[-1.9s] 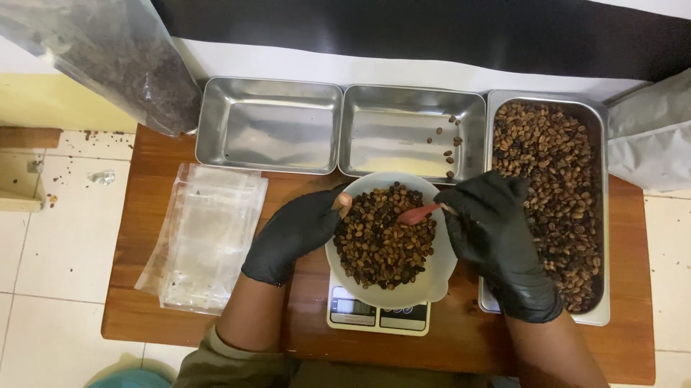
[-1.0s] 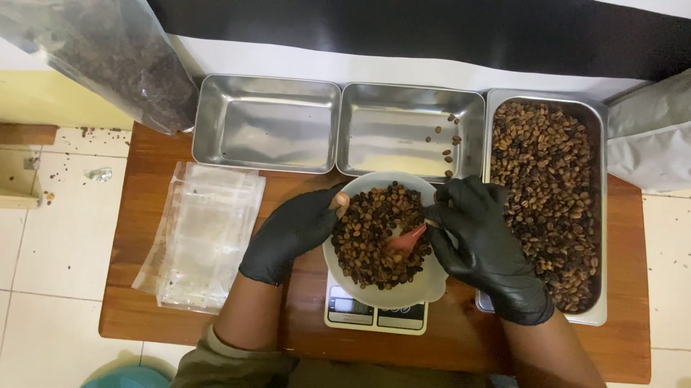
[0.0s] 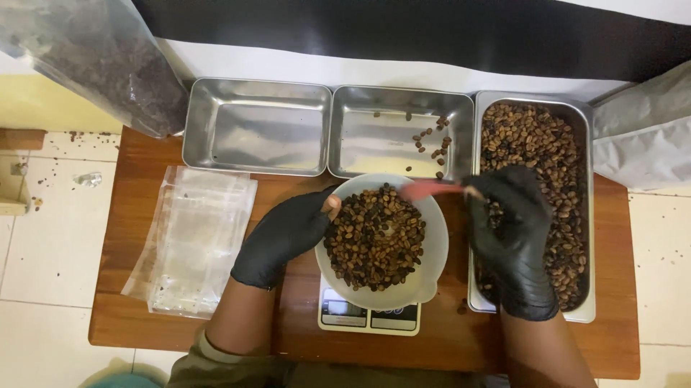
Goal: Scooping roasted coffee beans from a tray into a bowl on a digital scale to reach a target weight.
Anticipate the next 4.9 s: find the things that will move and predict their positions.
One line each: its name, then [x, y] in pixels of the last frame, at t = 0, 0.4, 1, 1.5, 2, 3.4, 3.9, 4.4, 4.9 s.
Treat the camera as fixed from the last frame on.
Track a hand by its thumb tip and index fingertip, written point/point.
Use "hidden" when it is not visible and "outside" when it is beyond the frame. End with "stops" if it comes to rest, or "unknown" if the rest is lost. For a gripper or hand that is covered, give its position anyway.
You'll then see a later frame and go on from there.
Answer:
small red spoon: [432, 189] [408, 214] [408, 226] [400, 232] [398, 234] [394, 252] [407, 236] [421, 223] [465, 165]
left hand: [347, 199]/[349, 181] [342, 208]/[344, 185] [343, 205]/[347, 180] [344, 212]/[348, 184] [343, 202]/[349, 179] [343, 203]/[349, 180] [341, 206]/[346, 182] [344, 207]/[345, 182] [336, 199]/[358, 198]
right hand: [468, 187]/[462, 180] [436, 209]/[430, 208] [431, 219]/[425, 212] [419, 226]/[418, 221] [422, 231]/[415, 221] [411, 239]/[409, 235] [424, 220]/[426, 220] [443, 209]/[440, 206] [503, 174]/[497, 183]

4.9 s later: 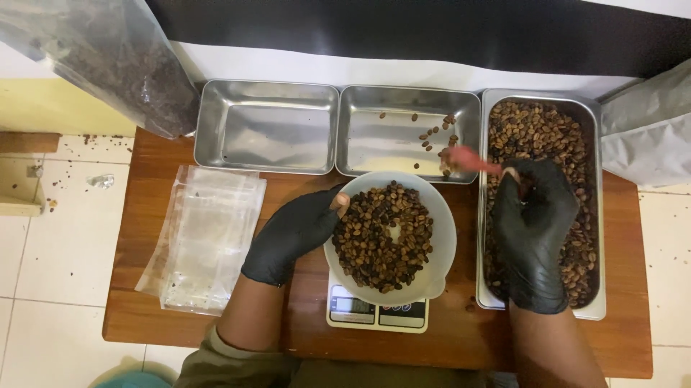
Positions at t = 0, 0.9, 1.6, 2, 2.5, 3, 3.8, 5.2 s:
small red spoon: [473, 162] [420, 194] [418, 216] [415, 220] [412, 235] [403, 246] [479, 160] [394, 210]
left hand: [345, 195]/[366, 195] [349, 201]/[358, 176] [356, 198]/[357, 177] [355, 199]/[355, 178] [352, 197]/[355, 178] [353, 198]/[357, 175] [346, 196]/[364, 199] [348, 198]/[355, 177]
right hand: [511, 170]/[505, 179] [448, 194]/[445, 183] [442, 210]/[435, 202] [437, 213]/[434, 209] [433, 221]/[432, 217] [420, 234]/[420, 231] [497, 177]/[491, 167] [427, 214]/[419, 207]

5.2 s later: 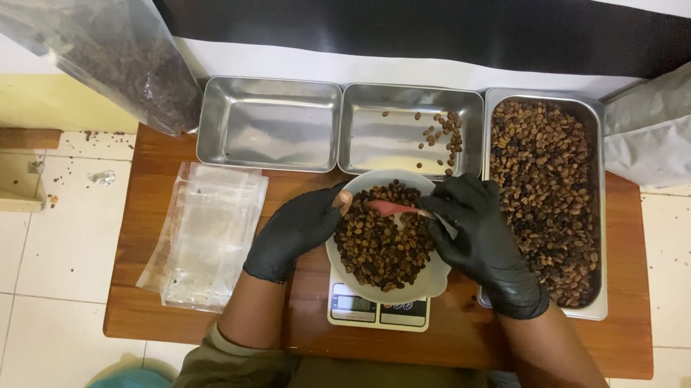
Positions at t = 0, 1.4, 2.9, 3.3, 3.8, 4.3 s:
small red spoon: [396, 208] [394, 225] [480, 150] [417, 201] [407, 210] [398, 222]
left hand: [350, 196]/[357, 175] [353, 195]/[355, 176] [348, 194]/[368, 197] [355, 194]/[356, 175] stops
right hand: [429, 212]/[421, 205] [421, 219]/[419, 215] [515, 172]/[509, 167] [453, 191]/[449, 187] [437, 209]/[432, 201] [427, 219]/[423, 215]

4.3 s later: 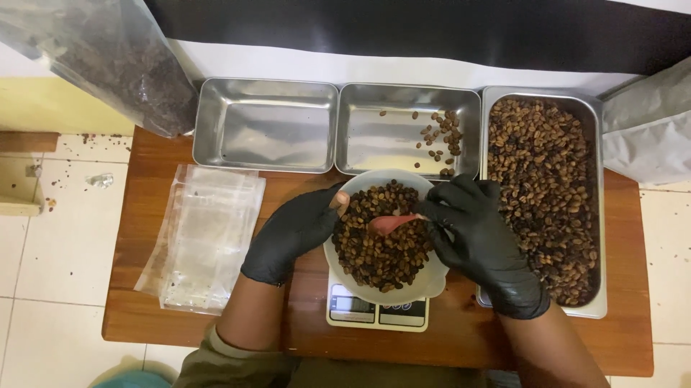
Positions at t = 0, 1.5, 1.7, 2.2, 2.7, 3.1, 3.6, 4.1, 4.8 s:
small red spoon: [395, 222] [422, 194] [410, 209] [409, 212] [399, 217] [394, 226] [393, 234] [401, 233] [392, 235]
right hand: [425, 218]/[421, 215] [461, 186]/[456, 179] [440, 201]/[434, 200] [439, 213]/[433, 206] [433, 216]/[428, 212] [427, 223]/[421, 216] [418, 225]/[416, 222] [426, 221]/[422, 217] [418, 230]/[415, 229]

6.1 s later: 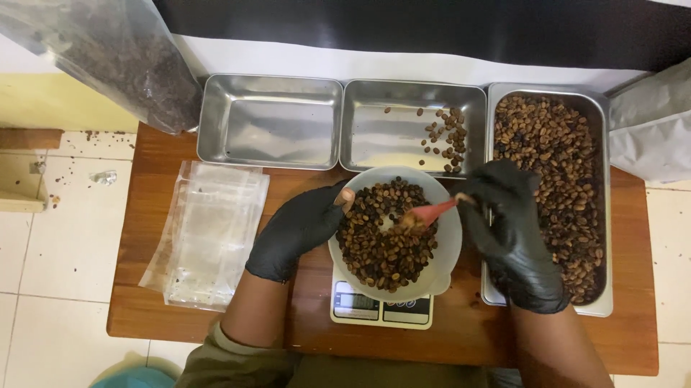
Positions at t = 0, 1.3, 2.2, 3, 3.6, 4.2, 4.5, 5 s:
small red spoon: [431, 212] [410, 215] [411, 229] [468, 165] [420, 183] [412, 198] [409, 199] [406, 205]
left hand: [358, 196]/[358, 172] [359, 194]/[357, 177] [355, 193]/[358, 173] [354, 192]/[365, 185] [359, 194]/[358, 174] [358, 196]/[362, 172] [355, 197]/[360, 172] [352, 194]/[357, 176]
right hand: [458, 198]/[454, 197] [441, 210]/[433, 204] [433, 217]/[433, 214] [508, 168]/[501, 175] [453, 190]/[447, 183] [443, 205]/[437, 194] [444, 202]/[438, 195] [441, 204]/[431, 198]

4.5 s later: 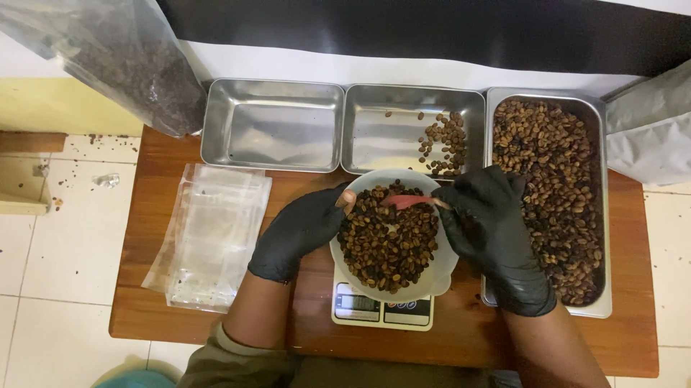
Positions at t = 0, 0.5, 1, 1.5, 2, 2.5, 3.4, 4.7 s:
small red spoon: [409, 200] [406, 206] [394, 212] [387, 231] [381, 232] [377, 228] [376, 242] [442, 186]
left hand: [356, 198]/[361, 175] [353, 196]/[358, 178] [357, 199]/[360, 178] [353, 197]/[364, 193] [357, 193]/[358, 178] [359, 191]/[359, 179] [358, 192]/[359, 177] [351, 194]/[370, 196]
right hand: [443, 204]/[437, 197] [440, 206]/[430, 200] [432, 218]/[425, 212] [429, 238]/[418, 233] [410, 235]/[413, 235] [412, 235]/[412, 237] [394, 245]/[393, 228] [484, 189]/[481, 185]

